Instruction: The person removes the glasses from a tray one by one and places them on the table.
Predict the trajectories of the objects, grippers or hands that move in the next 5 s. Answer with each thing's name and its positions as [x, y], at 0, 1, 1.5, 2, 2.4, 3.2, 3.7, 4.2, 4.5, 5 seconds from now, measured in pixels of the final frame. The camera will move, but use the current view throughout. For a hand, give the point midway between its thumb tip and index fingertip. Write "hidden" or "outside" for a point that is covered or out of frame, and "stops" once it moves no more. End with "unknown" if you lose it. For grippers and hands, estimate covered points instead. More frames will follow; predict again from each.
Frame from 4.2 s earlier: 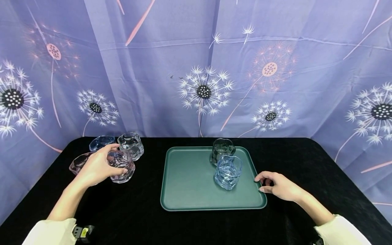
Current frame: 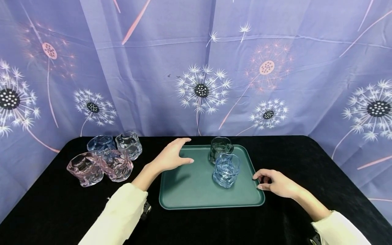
left hand: [194, 149] [221, 143] [226, 141] [227, 142] [226, 143] [230, 143] [229, 142] [229, 142] [227, 141] [225, 141]

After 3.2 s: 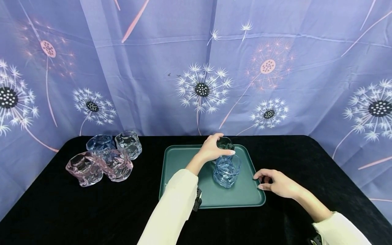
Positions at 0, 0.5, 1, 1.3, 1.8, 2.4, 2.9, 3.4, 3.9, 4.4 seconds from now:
dark gray glass tumbler: [224, 147] [224, 147] [223, 147] [221, 147] [220, 147] [215, 148] [208, 151] [202, 155] [192, 161] [171, 168]
left hand: [230, 142] [230, 142] [229, 142] [227, 140] [225, 141] [219, 141] [213, 144] [208, 149] [197, 155] [178, 162]

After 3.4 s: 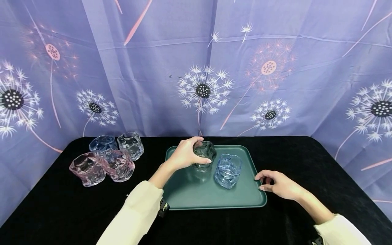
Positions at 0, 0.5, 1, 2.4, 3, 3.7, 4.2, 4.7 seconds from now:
dark gray glass tumbler: [203, 155] [193, 161] [172, 168] [99, 193] [74, 198] [68, 196] stops
left hand: [209, 150] [198, 155] [179, 163] [106, 183] [79, 188] [72, 186] [70, 186] [70, 176]

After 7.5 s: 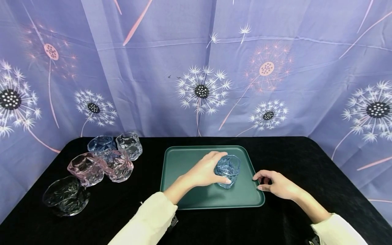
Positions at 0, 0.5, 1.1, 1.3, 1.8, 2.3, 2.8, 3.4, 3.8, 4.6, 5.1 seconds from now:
blue glass tumbler: [227, 171] [227, 171] [227, 172] [226, 173] [219, 173] [197, 168] [169, 169] [136, 181] [116, 189] [104, 189] [102, 189]
left hand: [231, 166] [236, 166] [234, 167] [233, 168] [225, 167] [204, 162] [175, 163] [142, 174] [122, 181] [108, 184] [106, 181]

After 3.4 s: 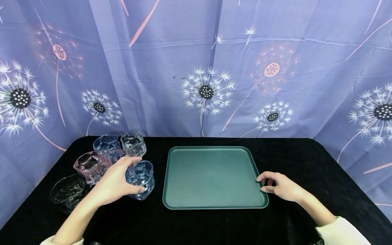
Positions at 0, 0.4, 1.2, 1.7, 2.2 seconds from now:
blue glass tumbler: [140, 180] [120, 187] [109, 187] stops
left hand: [146, 173] [126, 180] [113, 182] [111, 179] [110, 176]

